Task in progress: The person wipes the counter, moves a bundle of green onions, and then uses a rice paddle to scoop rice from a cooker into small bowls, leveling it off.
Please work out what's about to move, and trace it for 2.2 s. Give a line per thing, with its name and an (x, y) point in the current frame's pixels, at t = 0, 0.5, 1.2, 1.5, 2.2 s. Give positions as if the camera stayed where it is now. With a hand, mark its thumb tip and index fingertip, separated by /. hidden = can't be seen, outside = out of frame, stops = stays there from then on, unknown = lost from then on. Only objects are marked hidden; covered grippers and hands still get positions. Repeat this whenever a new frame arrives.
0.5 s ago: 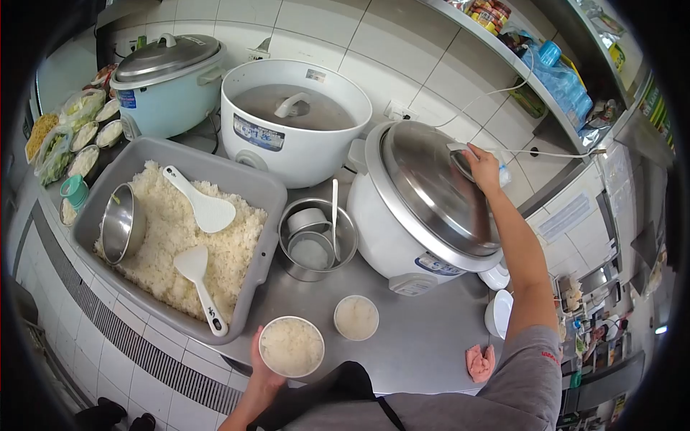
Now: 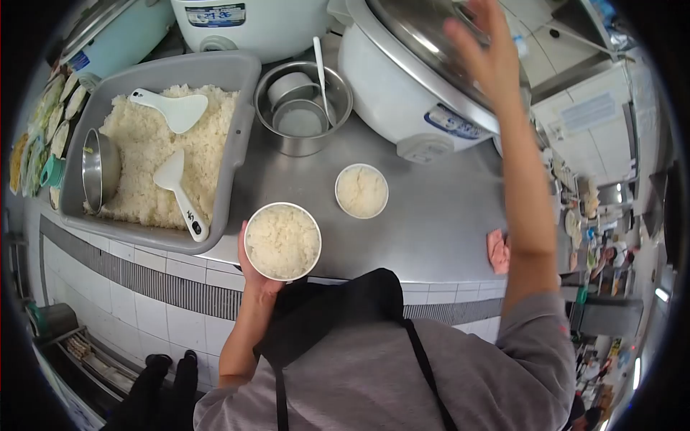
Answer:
large paper bowl of rice: (282, 241) (281, 254) (502, 300) (528, 303) (558, 254)
small paper bowl of rice: (361, 191) (360, 191) (519, 313) (546, 282) (574, 230)
left hand: (244, 225)/(277, 214) (261, 217)/(295, 210) (503, 302)/(504, 290) (532, 290)/(534, 296) (556, 242)/(557, 245)
right hand: (439, 38)/(459, 1) (354, 224)/(369, 160) (508, 322)/(533, 305) (541, 292)/(559, 280) (558, 268)/(563, 254)

